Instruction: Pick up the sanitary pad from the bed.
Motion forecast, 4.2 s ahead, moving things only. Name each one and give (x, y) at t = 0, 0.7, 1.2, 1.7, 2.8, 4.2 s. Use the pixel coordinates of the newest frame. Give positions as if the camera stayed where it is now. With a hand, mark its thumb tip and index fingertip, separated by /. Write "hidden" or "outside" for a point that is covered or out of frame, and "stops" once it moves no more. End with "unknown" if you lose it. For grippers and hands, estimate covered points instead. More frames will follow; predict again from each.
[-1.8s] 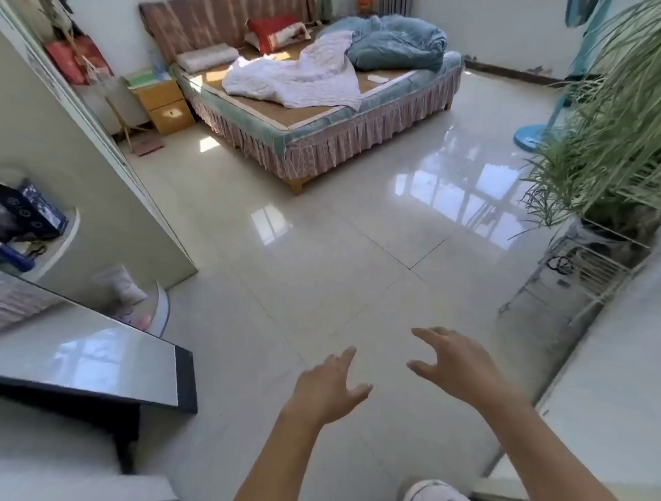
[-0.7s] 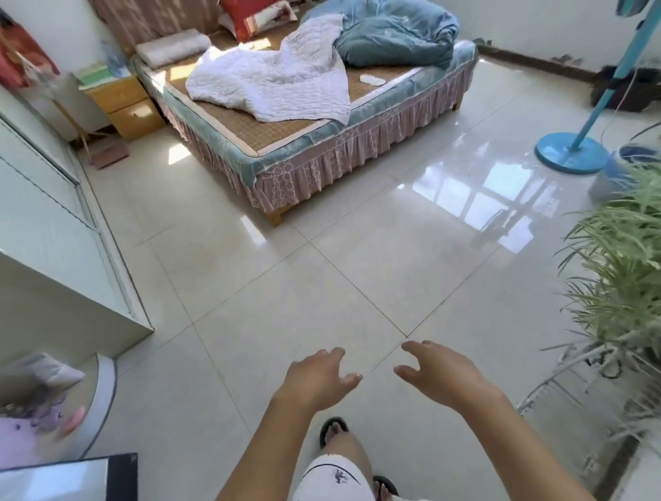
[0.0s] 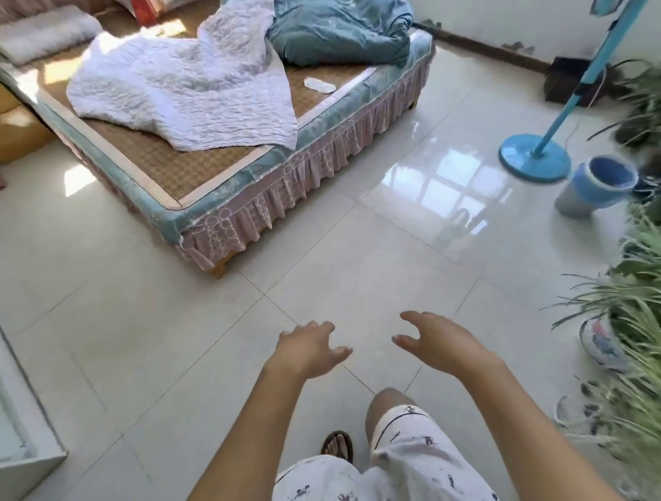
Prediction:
floral patterned sanitary pad: (319, 85) (319, 85) (319, 85) (319, 85) (319, 84) (324, 2)
left hand: (350, 343)/(332, 326) (392, 149)/(375, 152) (368, 81)/(355, 88) (359, 48)/(348, 57) (337, 86)/(333, 93) (319, 2)/(319, 4)
right hand: (393, 329)/(399, 307) (419, 136)/(419, 132) (384, 71)/(384, 70) (373, 40)/(373, 42) (331, 90)/(319, 83) outside

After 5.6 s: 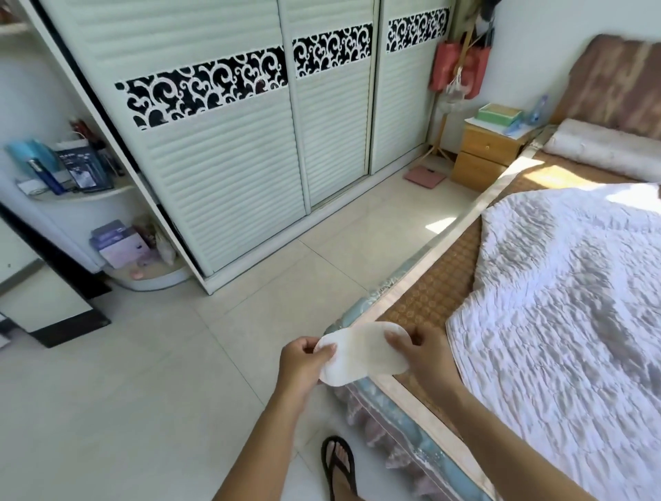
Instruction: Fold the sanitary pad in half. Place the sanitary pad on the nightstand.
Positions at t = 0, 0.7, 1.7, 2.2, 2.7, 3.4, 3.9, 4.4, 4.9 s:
floral patterned sanitary pad: (362, 352) (293, 200) (342, 140) (394, 114) (437, 91) (494, 78) (505, 79) (502, 102) (491, 126)
left hand: (333, 348)/(329, 348) (283, 194)/(288, 202) (340, 133)/(343, 134) (380, 115)/(380, 121) (414, 104)/(413, 110) (471, 86)/(467, 92) (485, 83)/(480, 84) (488, 99)/(484, 103) (479, 116)/(476, 120)
right hand: (390, 332)/(400, 346) (278, 204)/(281, 206) (348, 139)/(349, 144) (399, 116)/(399, 119) (442, 96)/(442, 97) (498, 81)/(498, 85) (508, 81)/(507, 86) (505, 105)/(505, 109) (494, 129)/(495, 132)

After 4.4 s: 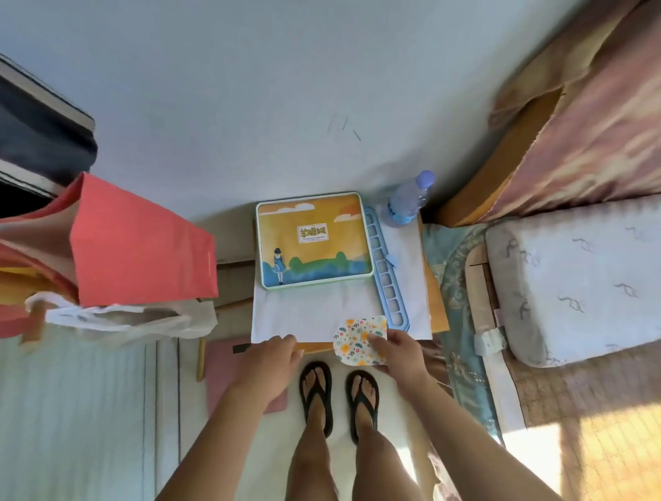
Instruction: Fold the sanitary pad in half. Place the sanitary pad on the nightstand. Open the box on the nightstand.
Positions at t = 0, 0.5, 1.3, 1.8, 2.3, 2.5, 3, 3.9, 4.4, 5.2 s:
floral patterned sanitary pad: (360, 341) (337, 326) (341, 324) stops
yellow illustrated box lid: (314, 240) (314, 240) (313, 239) (313, 238) (314, 239) (314, 239) (315, 237) (320, 240) (395, 294) (434, 281)
left hand: (299, 345)/(291, 352) (284, 320)/(281, 320) (265, 276)/(257, 273) (275, 274)/(264, 278) (267, 261)/(256, 262) (263, 267)/(259, 262) (265, 267)/(260, 263) (261, 263)/(261, 268) (333, 302)/(332, 298) (366, 321)/(366, 312)
right hand: (370, 336)/(373, 335) (347, 319)/(353, 319) (374, 262)/(376, 260) (378, 265)/(376, 265) (370, 252)/(377, 252) (370, 247)/(372, 247) (376, 248)/(374, 248) (384, 247)/(384, 248) (456, 312)/(454, 314) (448, 330)/(442, 332)

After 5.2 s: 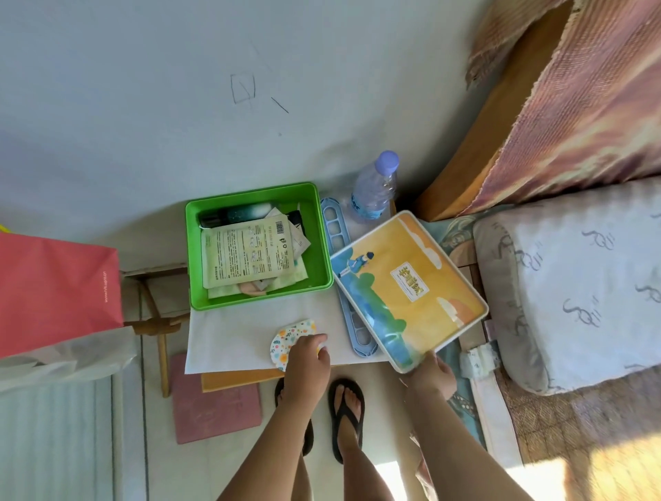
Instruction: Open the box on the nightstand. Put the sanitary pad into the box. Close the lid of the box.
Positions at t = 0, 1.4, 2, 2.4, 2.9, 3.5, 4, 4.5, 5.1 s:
floral patterned sanitary pad: (292, 342) (285, 316) (264, 252) (264, 254) (264, 254) (264, 254) hidden hidden hidden
yellow illustrated box lid: (409, 290) (398, 279) (398, 279) (398, 279) (401, 280) (407, 289) (287, 282) (253, 253) (258, 245)
left hand: (322, 345)/(325, 332) (276, 313)/(274, 310) (258, 267)/(247, 247) (348, 307)/(344, 308) (357, 292)/(352, 302) (363, 313)/(355, 312) (212, 299)/(209, 297) (185, 287)/(188, 287) (195, 277)/(194, 283)
right hand: (426, 352)/(421, 352) (359, 346)/(367, 329) (366, 337)/(372, 322) (399, 352)/(406, 334) (420, 344)/(444, 327) (434, 359)/(445, 341) (358, 307)/(369, 290) (327, 255)/(329, 238) (325, 249)/(331, 249)

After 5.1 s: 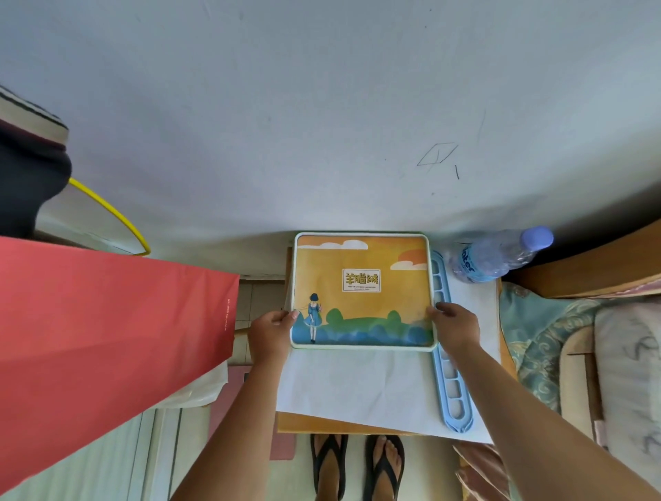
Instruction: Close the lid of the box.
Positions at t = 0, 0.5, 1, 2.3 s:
left hand: (295, 311)/(289, 315) (297, 309)/(293, 323) (290, 259)/(291, 274) (274, 260)/(291, 284)
right hand: (430, 307)/(432, 306) (428, 307)/(428, 313) (444, 275)/(426, 290) (457, 277)/(428, 300)

